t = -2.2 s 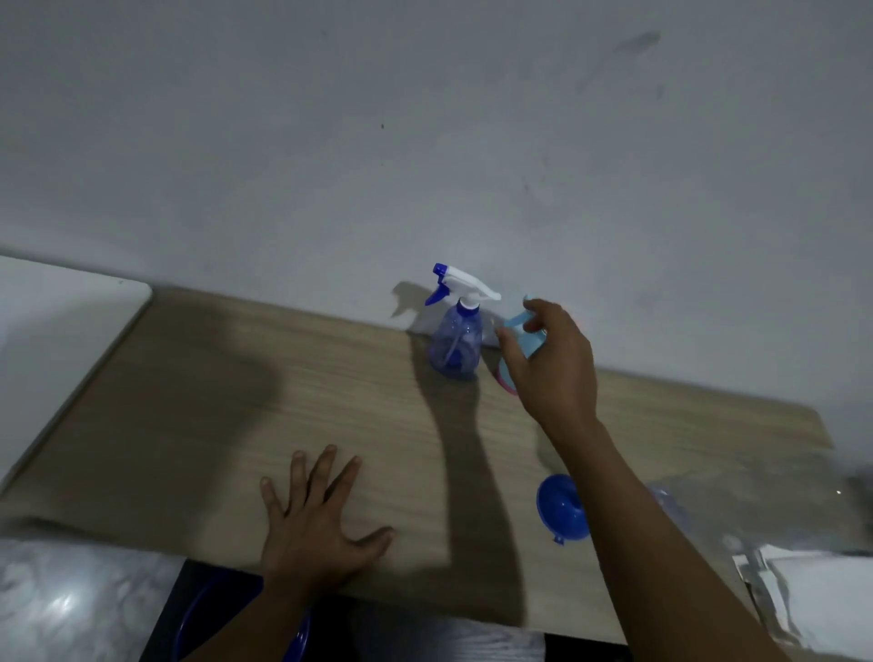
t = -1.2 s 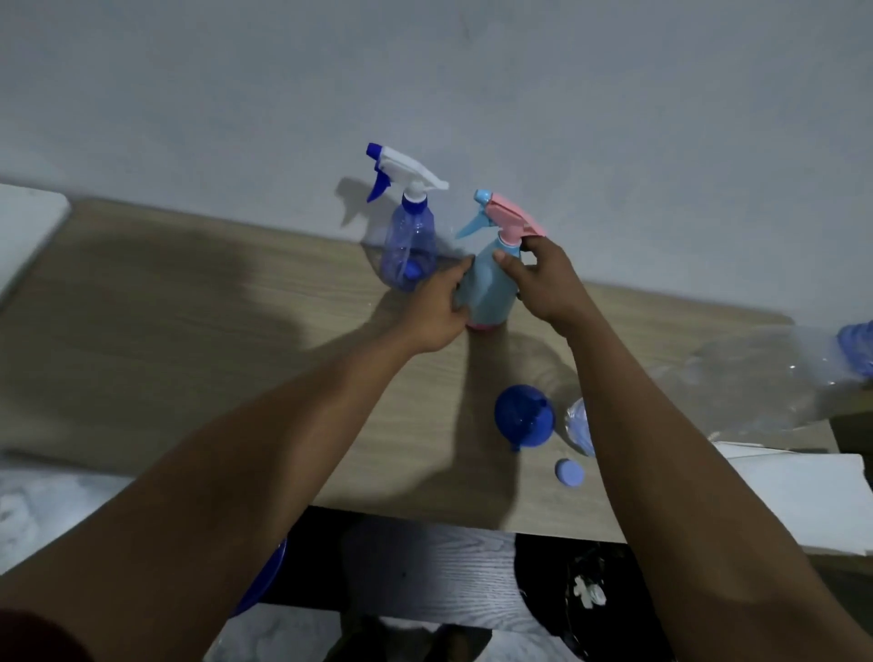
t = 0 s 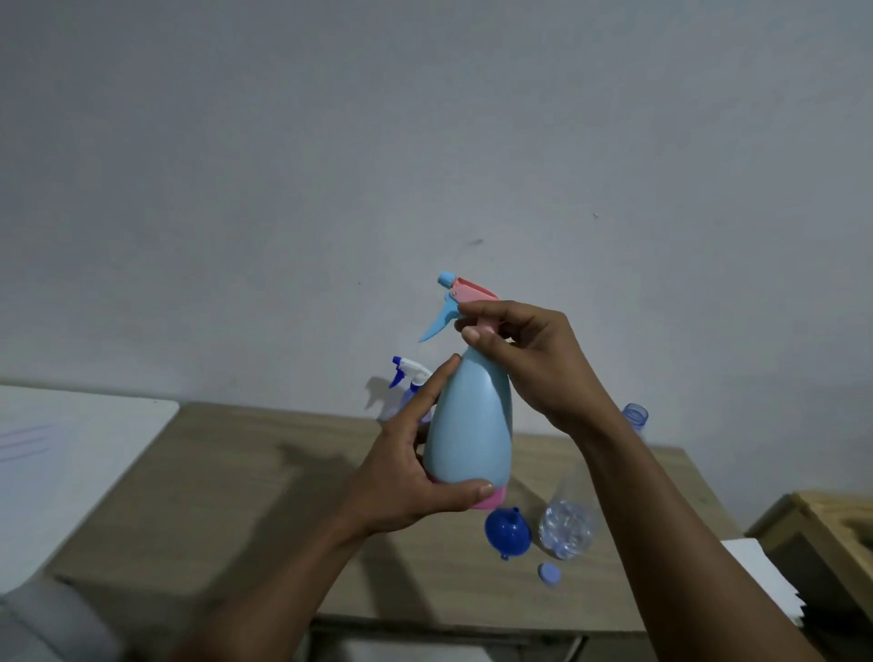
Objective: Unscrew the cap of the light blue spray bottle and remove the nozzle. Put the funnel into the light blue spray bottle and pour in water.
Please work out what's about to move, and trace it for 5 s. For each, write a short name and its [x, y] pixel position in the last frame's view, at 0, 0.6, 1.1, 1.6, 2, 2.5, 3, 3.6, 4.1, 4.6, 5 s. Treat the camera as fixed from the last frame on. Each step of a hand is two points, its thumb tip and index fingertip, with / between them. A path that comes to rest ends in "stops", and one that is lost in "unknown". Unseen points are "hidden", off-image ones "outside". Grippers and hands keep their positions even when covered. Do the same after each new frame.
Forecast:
light blue spray bottle body: [471, 426] [466, 428] [457, 413] [453, 405] [456, 406] [449, 415] [419, 468] [423, 525] stops
pink and blue spray nozzle: [469, 296] [468, 288] [459, 279] [459, 278] [467, 271] [497, 254] [533, 317] [460, 462] [456, 471] [460, 480] [460, 480]
left hand: [489, 485]/[457, 363] [479, 486]/[456, 360] [470, 474]/[445, 351] [471, 462]/[444, 346] [472, 459]/[446, 347] [470, 469]/[442, 364] [442, 508]/[407, 429] [435, 556]/[415, 484] [433, 554]/[410, 495] [427, 547]/[409, 499] [422, 547]/[407, 494]
right hand: [468, 330]/[460, 310] [474, 330]/[460, 292] [472, 324]/[453, 282] [464, 330]/[454, 281] [478, 316]/[468, 271] [494, 291]/[491, 251] [539, 332]/[568, 300] [471, 474]/[478, 469] [468, 479]/[472, 481] [518, 555]/[507, 552] [509, 557]/[504, 558]

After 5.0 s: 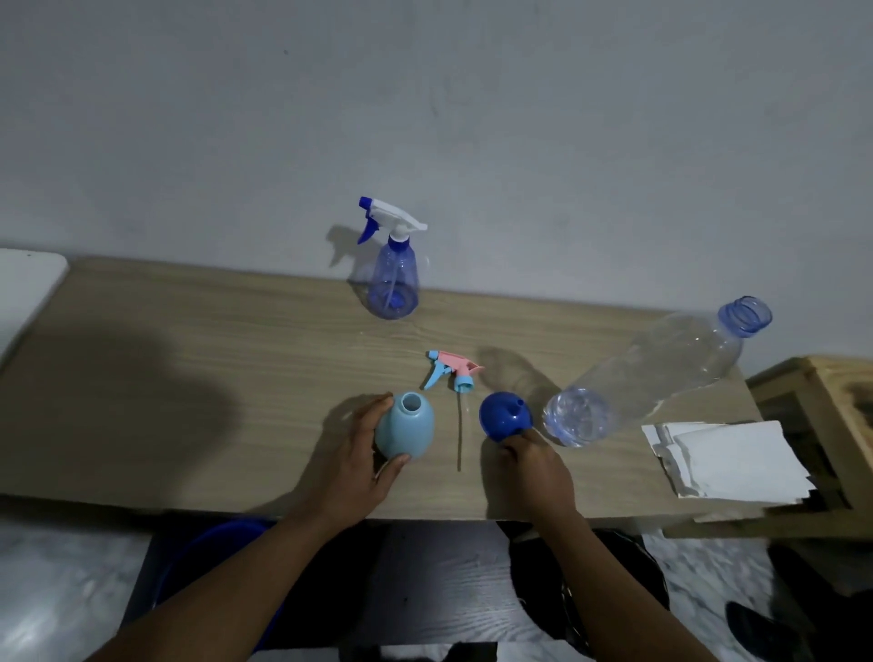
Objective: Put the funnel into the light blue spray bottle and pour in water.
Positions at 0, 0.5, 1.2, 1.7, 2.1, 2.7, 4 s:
light blue spray bottle body: [405, 427] [402, 430] [398, 439] [401, 437] [401, 436] [407, 445] [405, 467]
blue funnel: [505, 416] [473, 381] [417, 391] stops
clear plastic water bottle: [652, 371] [652, 371] [652, 371] [652, 371] [648, 376] [674, 379] [636, 496]
left hand: [406, 457]/[386, 396] [408, 456]/[392, 399] [405, 451]/[386, 396] [402, 457]/[382, 403] [400, 461]/[380, 412] [420, 479]/[376, 402] [440, 434]/[409, 382]
right hand: [508, 452]/[501, 451] [519, 380]/[506, 387] [459, 391]/[441, 392] [568, 420]/[572, 429] [621, 372]/[702, 347] [655, 368]/[725, 326] [529, 484]/[537, 380]

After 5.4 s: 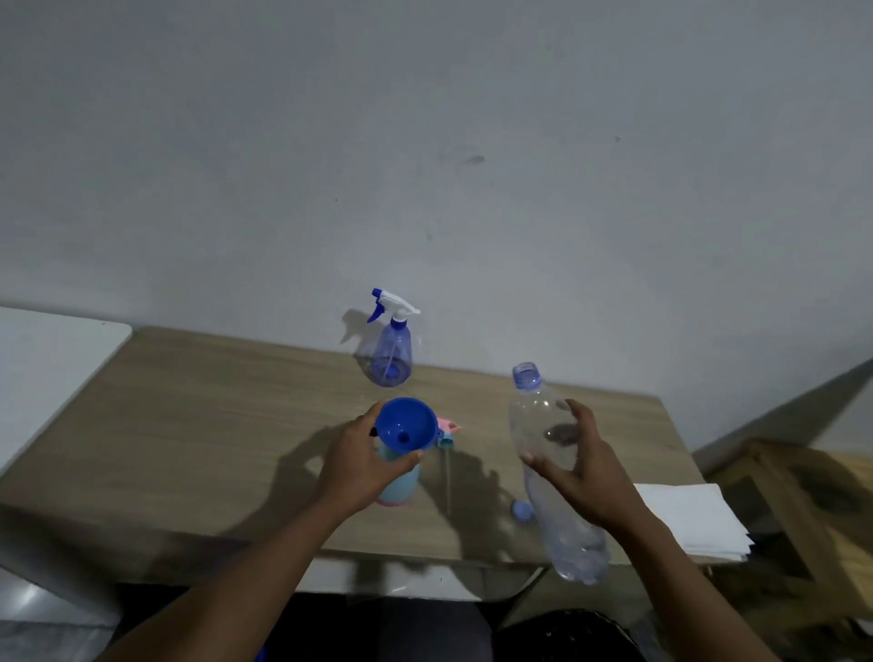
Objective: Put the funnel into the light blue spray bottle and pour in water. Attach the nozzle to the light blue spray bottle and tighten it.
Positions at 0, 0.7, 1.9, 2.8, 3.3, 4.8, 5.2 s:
light blue spray bottle body: [398, 479] [403, 479] [397, 469] [396, 465] [397, 462] [436, 410] [452, 398]
pink and blue spray nozzle: [446, 430] [446, 430] [446, 430] [446, 430] [437, 418] [565, 154] [505, 155]
blue funnel: [406, 424] [406, 426] [420, 419] [476, 483] stops
clear plastic water bottle: [557, 475] [595, 437] [614, 507] stops
left hand: [423, 456]/[405, 414] [424, 459]/[413, 417] [407, 469]/[391, 433] [405, 464]/[392, 434] [400, 477]/[391, 432] [449, 431]/[412, 355] [463, 415]/[427, 321]
right hand: [524, 457]/[557, 401] [570, 430]/[626, 405] [448, 424]/[445, 435] [503, 500]/[494, 505] [446, 420]/[457, 410] [558, 179]/[581, 165] [500, 209]/[535, 152]

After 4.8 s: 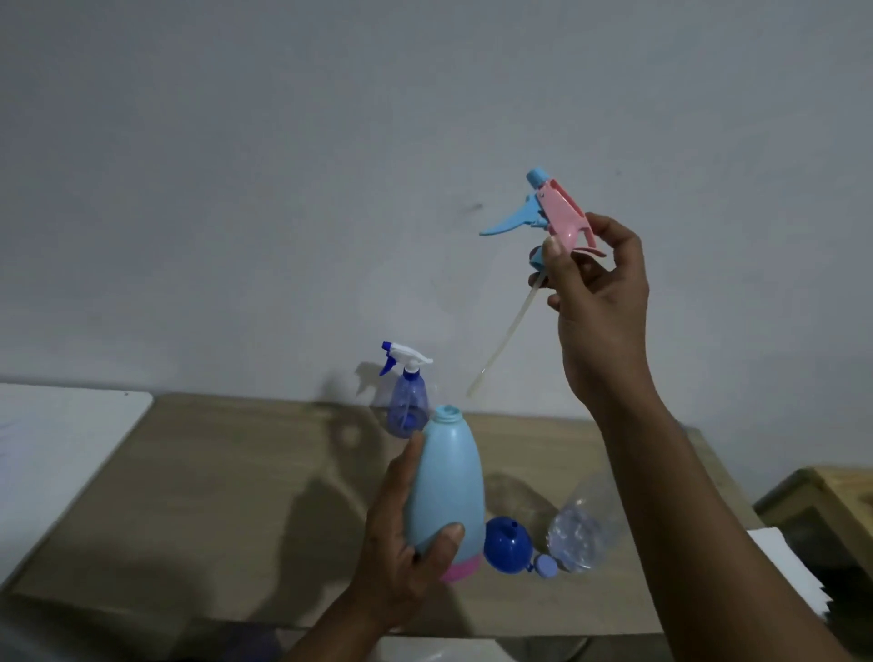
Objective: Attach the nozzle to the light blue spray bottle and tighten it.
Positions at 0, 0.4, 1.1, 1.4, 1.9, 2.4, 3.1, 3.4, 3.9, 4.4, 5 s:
light blue spray bottle body: [447, 491] [458, 480] [464, 475] [464, 481] [463, 471] [460, 458] [467, 451] [467, 449] [479, 457] [479, 454] [490, 531]
pink and blue spray nozzle: [559, 216] [489, 241] [444, 308] [454, 310] [448, 294] [446, 264] [455, 263] [493, 214] [476, 216] [502, 233] [515, 404]
left hand: [463, 516]/[418, 430] [471, 519]/[425, 409] [476, 524]/[432, 398] [472, 524]/[428, 396] [474, 516]/[426, 382] [468, 500]/[419, 373] [500, 505]/[432, 372] [472, 522]/[433, 363] [502, 533]/[451, 359] [502, 533]/[455, 362] [433, 544]/[395, 472]
right hand: [555, 238]/[579, 219] [492, 288]/[524, 225] [492, 355]/[462, 305] [469, 374]/[476, 307] [454, 359]/[466, 302] [487, 330]/[474, 273] [478, 346]/[479, 258] [523, 314]/[526, 205] [519, 303]/[506, 201] [519, 304]/[542, 230] [488, 398]/[466, 401]

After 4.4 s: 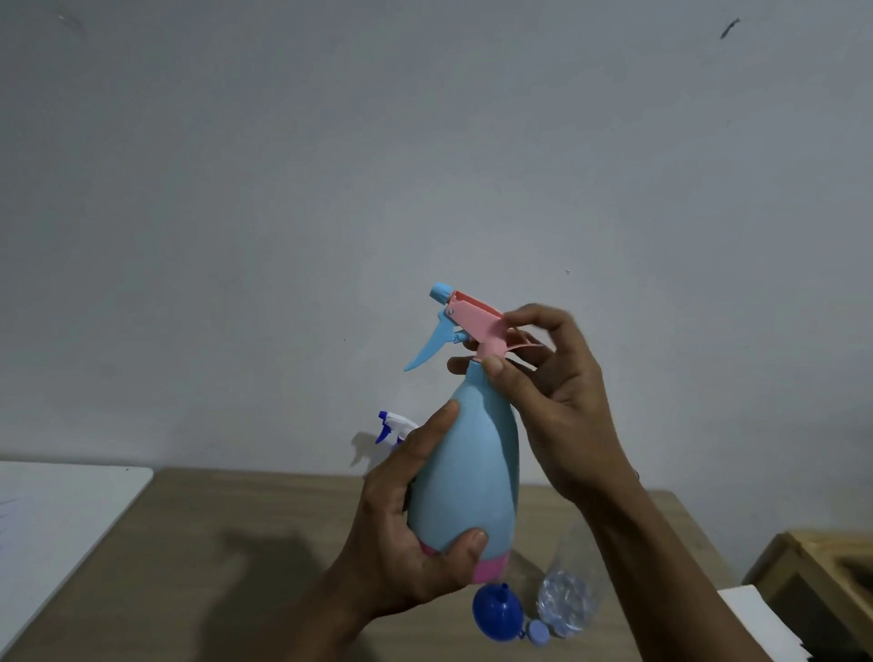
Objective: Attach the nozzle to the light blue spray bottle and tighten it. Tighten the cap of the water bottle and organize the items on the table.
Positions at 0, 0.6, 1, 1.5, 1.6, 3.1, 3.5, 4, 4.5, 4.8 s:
light blue spray bottle body: [467, 475] [480, 567] outside outside outside [449, 480] stops
pink and blue spray nozzle: [473, 319] [494, 445] [475, 569] [503, 570] [508, 550] [450, 437] stops
clear plastic water bottle: [576, 569] [576, 569] [576, 569] [576, 569] [576, 569] [576, 569] [576, 569] [576, 569] [576, 569] [705, 538]
small blue bottle cap: [537, 632] [537, 632] [537, 632] [537, 632] [537, 632] [537, 632] [536, 627] outside [661, 482] [627, 473]
left hand: [483, 518]/[449, 397] [431, 576]/[397, 515] [375, 648]/[322, 592] [376, 646]/[321, 591] [378, 637]/[323, 587] [383, 622]/[330, 586] outside/[429, 637] outside [575, 583]/[545, 558] [637, 517]/[594, 469]
right hand: [486, 360]/[498, 317] [473, 441]/[456, 447] [461, 557]/[452, 580] [489, 561]/[480, 576] [497, 541]/[492, 555] [492, 506]/[497, 490] outside/[536, 621] outside [667, 487]/[661, 474] [643, 475]/[622, 456]

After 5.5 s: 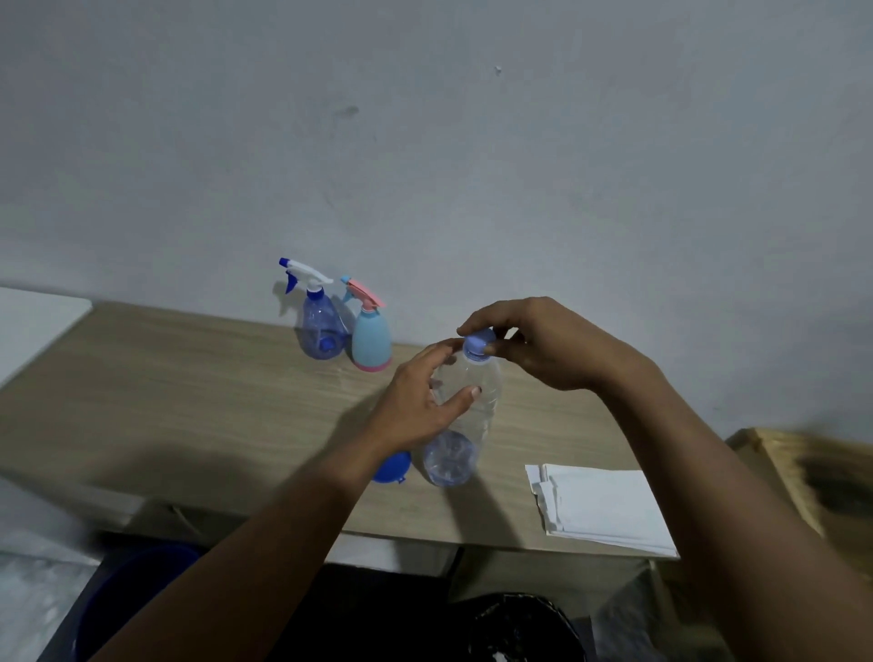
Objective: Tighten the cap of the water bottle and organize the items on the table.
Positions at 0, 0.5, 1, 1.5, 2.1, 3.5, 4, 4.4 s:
blue funnel: [393, 468] [393, 468] [393, 468] [393, 468] [393, 468] [425, 365] stops
clear plastic water bottle: [461, 412] [461, 415] [459, 417] [460, 415] [461, 410] [478, 301] stops
small blue bottle cap: [477, 343] [481, 343] [476, 339] [472, 346] [479, 347] [494, 244] [486, 238] [486, 238]
left hand: [478, 384]/[466, 341] [477, 388]/[471, 346] [476, 390]/[464, 344] [464, 417]/[441, 352] [390, 418]/[373, 378] [416, 347]/[415, 345] [443, 386]/[430, 371] [547, 468]/[542, 457]
right hand: [483, 343]/[460, 329] [460, 339]/[495, 337] [457, 335]/[478, 335] [485, 337]/[478, 327] [437, 453]/[477, 410] [453, 336]/[489, 313] [481, 371]/[521, 347] [634, 484]/[643, 479]

